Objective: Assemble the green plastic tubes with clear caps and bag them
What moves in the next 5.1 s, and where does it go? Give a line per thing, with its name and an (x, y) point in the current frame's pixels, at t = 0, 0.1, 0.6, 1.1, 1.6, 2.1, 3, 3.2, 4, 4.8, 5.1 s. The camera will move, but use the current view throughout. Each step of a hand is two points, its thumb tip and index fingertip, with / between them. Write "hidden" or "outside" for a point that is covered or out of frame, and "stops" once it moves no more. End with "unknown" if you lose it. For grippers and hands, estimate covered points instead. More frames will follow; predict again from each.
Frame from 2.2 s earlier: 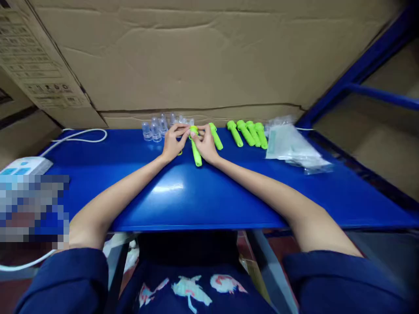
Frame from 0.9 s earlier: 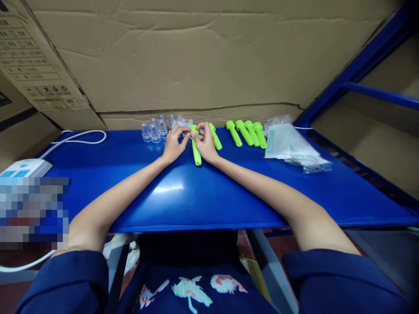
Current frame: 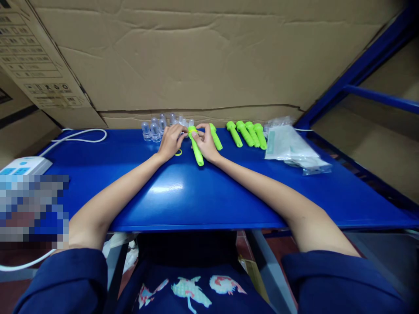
green plastic tube: (196, 147) (197, 147) (196, 148) (197, 146) (189, 141) (188, 142) (189, 143) (189, 143) (190, 143) (189, 146) (190, 147)
left hand: (187, 134)/(187, 134) (187, 135)/(187, 135) (187, 137)/(186, 137) (189, 132)/(188, 134) (190, 131)/(185, 126) (190, 130)/(185, 127) (189, 131)/(185, 129) (190, 131)/(185, 126) (191, 131)/(185, 128) (192, 135)/(186, 131) (194, 136)/(188, 132)
right hand: (192, 132)/(196, 129) (191, 133)/(196, 130) (190, 135)/(195, 131) (190, 133)/(197, 127) (188, 134)/(190, 119) (188, 136)/(189, 125) (188, 136)/(189, 124) (189, 135)/(187, 121) (195, 130)/(191, 127) (194, 134)/(197, 134) (193, 133)/(198, 135)

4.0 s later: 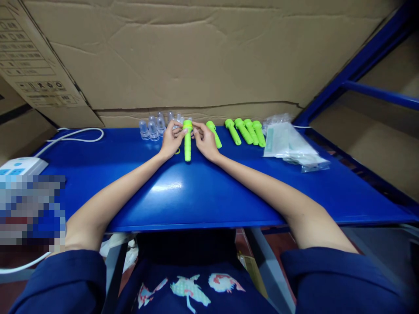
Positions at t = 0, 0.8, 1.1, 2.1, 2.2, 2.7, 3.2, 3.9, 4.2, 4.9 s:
green plastic tube: (188, 141) (187, 145) (189, 146) (186, 149) (185, 149) (189, 149) (188, 146) stops
green plastic tube: (215, 134) (215, 134) (215, 134) (215, 134) (215, 134) (215, 134) (215, 134) (197, 129) stops
left hand: (189, 130)/(183, 127) (190, 133)/(184, 130) (192, 134)/(186, 131) (194, 140)/(188, 134) (194, 140)/(188, 134) (194, 141)/(190, 133) (194, 137)/(187, 132) (192, 133)/(186, 129) (192, 133)/(186, 129) (193, 137)/(190, 132)
right hand: (192, 128)/(189, 125) (192, 132)/(195, 132) (192, 131)/(196, 133) (196, 137)/(197, 140) (195, 139)/(197, 141) (199, 135)/(199, 135) (194, 132)/(197, 135) (190, 138)/(189, 131) (191, 138)/(191, 133) (192, 134)/(198, 135)

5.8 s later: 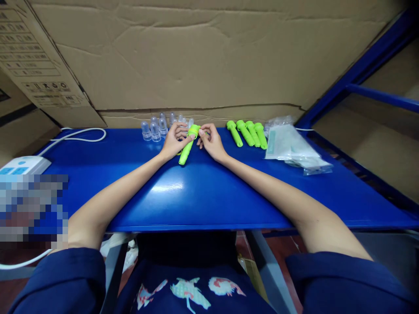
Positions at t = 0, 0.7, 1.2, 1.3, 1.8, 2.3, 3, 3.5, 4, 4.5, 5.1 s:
green plastic tube: (189, 145) (188, 148) (185, 146) (183, 146) (183, 150) (184, 152) (188, 150) (187, 149) (186, 150) (183, 145) (183, 147)
left hand: (196, 137)/(187, 128) (197, 141)/(193, 132) (193, 136)/(193, 134) (192, 136)/(193, 135) (196, 141)/(193, 140) (199, 146)/(196, 141) (199, 142)/(197, 139) (197, 140)/(194, 135) (196, 130)/(194, 131) (187, 127)/(193, 131) (188, 130)/(194, 134)
right hand: (199, 130)/(201, 129) (198, 133)/(197, 137) (195, 134)/(191, 130) (196, 135)/(190, 129) (195, 140)/(196, 144) (200, 146)/(199, 144) (201, 138)/(203, 136) (198, 138)/(196, 132) (195, 137)/(190, 131) (196, 137)/(191, 127) (194, 137)/(196, 136)

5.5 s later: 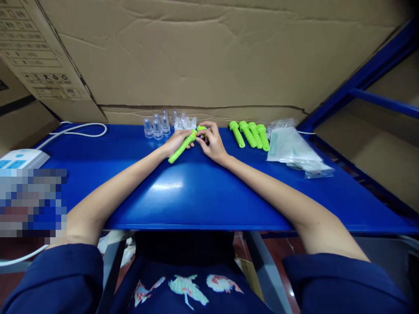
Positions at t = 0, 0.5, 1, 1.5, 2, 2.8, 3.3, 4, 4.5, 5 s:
left hand: (191, 131)/(196, 136) (193, 135)/(196, 140) (193, 134)/(196, 141) (193, 134)/(196, 139) (189, 132)/(192, 135) (191, 130)/(190, 135) (192, 129)/(195, 128) (188, 126)/(192, 123) (198, 132)/(190, 130) (199, 134)/(190, 132)
right hand: (196, 138)/(196, 135) (195, 142)/(197, 141) (197, 138)/(201, 138) (195, 142)/(198, 142) (198, 139)/(200, 136) (195, 144)/(190, 137) (192, 144)/(193, 130) (192, 142)/(195, 126) (198, 136)/(198, 132) (197, 133)/(201, 133)

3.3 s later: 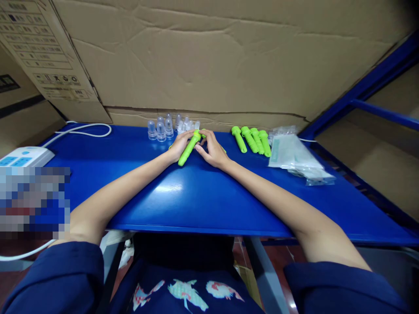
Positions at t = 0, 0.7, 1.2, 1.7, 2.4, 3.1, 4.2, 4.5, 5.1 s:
green plastic tube: (189, 148) (191, 145) (194, 149) (192, 149) (206, 152) (207, 153) (213, 152) stops
left hand: (196, 133)/(198, 131) (192, 129)/(195, 126) (201, 136)/(194, 133) (202, 138)/(193, 135) (199, 140)/(197, 132) (202, 133)/(199, 137) (202, 133)/(197, 144) (202, 132)/(197, 144) (204, 136)/(199, 145)
right hand: (195, 147)/(197, 134) (195, 146)/(198, 129) (201, 139)/(201, 136) (200, 137)/(204, 137) (203, 137)/(209, 135) (200, 140)/(199, 141) (205, 125)/(196, 145) (205, 127)/(193, 145) (203, 134)/(197, 141)

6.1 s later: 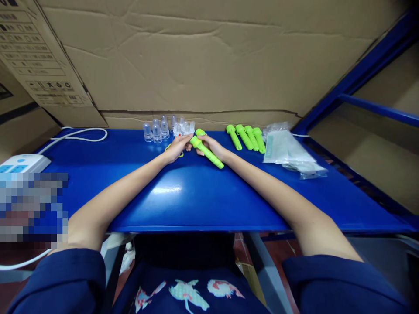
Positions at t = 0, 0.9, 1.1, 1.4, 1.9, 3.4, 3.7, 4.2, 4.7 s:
green plastic tube: (206, 152) (225, 138) (218, 142) (211, 143) stops
green plastic tube: (234, 138) (234, 138) (234, 138) (234, 138) (234, 138) (232, 134) (231, 134) (194, 136) (194, 143)
yellow rubber ring: hidden hidden hidden hidden hidden (179, 154) (180, 153) (183, 121) (184, 130)
left hand: (195, 132)/(192, 143) (190, 130)/(193, 135) (190, 130)/(194, 136) (189, 131)/(194, 136) (190, 131)/(194, 136) (180, 155)/(183, 151) (177, 157)/(178, 154) (186, 121)/(180, 122) (185, 135)/(181, 132)
right hand: (195, 134)/(194, 146) (216, 132)/(218, 128) (211, 137)/(213, 130) (207, 138)/(211, 129) (198, 143)/(212, 127) (225, 136)/(228, 127) (225, 135)/(228, 128) (194, 140)/(192, 126) (190, 143)/(191, 133)

